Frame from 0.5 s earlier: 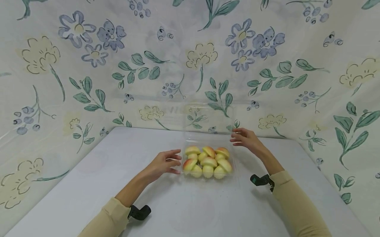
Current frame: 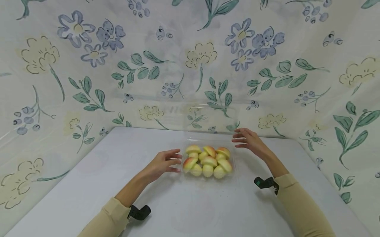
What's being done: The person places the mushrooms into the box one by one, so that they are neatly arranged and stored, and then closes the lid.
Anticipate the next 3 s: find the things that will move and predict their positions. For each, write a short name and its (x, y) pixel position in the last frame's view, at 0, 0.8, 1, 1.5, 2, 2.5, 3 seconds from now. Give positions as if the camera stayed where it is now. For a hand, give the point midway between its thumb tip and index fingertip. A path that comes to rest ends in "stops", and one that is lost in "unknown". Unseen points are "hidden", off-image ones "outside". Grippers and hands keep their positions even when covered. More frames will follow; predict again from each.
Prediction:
left hand: (171, 155) (170, 152) (169, 151) (169, 147) (170, 153) (172, 156) (172, 156)
right hand: (226, 131) (229, 137) (229, 140) (228, 147) (227, 155) (227, 158) (226, 158)

